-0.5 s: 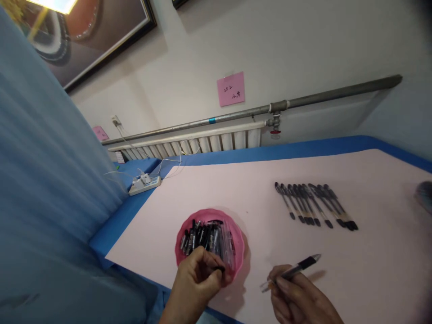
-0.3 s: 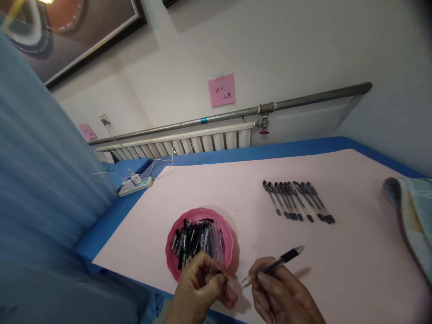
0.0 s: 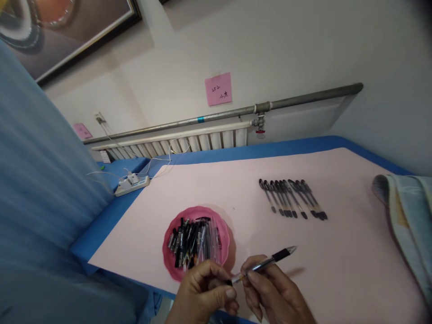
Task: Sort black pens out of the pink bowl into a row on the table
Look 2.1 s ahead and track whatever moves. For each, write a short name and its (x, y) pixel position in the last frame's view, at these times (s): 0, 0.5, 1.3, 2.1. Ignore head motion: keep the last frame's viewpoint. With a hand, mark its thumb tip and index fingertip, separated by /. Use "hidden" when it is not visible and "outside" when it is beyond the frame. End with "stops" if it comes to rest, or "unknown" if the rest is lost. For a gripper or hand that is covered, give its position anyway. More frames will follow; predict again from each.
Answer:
left hand: (236, 289)/(228, 281) (233, 287)/(230, 282) (231, 280)/(229, 278) (227, 265)/(238, 286)

